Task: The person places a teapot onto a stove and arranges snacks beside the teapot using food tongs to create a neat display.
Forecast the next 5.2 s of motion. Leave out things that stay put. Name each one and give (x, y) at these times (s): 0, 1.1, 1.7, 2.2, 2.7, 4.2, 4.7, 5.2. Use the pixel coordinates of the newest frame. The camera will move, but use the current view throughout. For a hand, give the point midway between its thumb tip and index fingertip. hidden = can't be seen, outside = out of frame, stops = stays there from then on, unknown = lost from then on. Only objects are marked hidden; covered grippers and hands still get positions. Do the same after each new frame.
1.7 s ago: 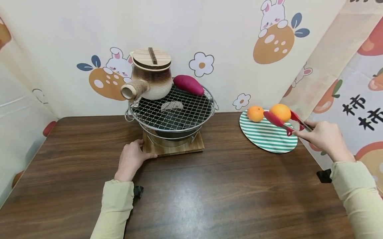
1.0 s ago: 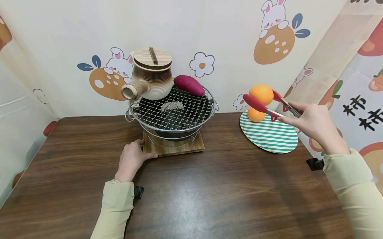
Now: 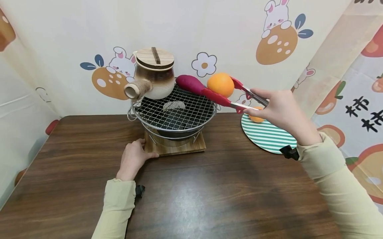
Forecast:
red-tipped metal tongs: (241, 104) (207, 106) (206, 108) (205, 106) (206, 108) (245, 105) (265, 109) (270, 114)
orange: (220, 86) (189, 94) (185, 97) stops
right hand: (248, 101) (215, 102) (214, 104) (213, 102) (213, 102) (255, 100) (276, 105) (279, 111)

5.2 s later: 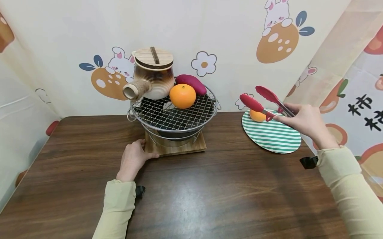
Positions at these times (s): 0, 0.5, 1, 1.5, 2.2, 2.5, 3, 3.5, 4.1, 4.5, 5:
red-tipped metal tongs: (271, 114) (274, 119) (274, 123) (271, 124) (269, 126) (270, 125) (273, 117) (267, 113) (253, 116) (240, 117) (237, 117)
orange: (258, 114) (258, 114) (258, 114) (258, 114) (259, 113) (259, 112) (259, 98) (245, 91) (224, 92) (211, 96) (206, 101)
right hand: (280, 111) (281, 118) (281, 121) (279, 124) (276, 129) (278, 128) (281, 115) (277, 111) (262, 112) (250, 114) (245, 114)

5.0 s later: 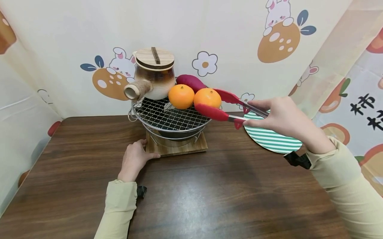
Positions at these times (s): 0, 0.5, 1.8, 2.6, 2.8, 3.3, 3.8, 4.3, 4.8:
red-tipped metal tongs: (238, 117) (238, 120) (253, 107) (246, 116) (242, 120) (232, 126) (229, 128) stops
right hand: (247, 114) (246, 114) (259, 110) (255, 113) (250, 118) (241, 123) (236, 125) stops

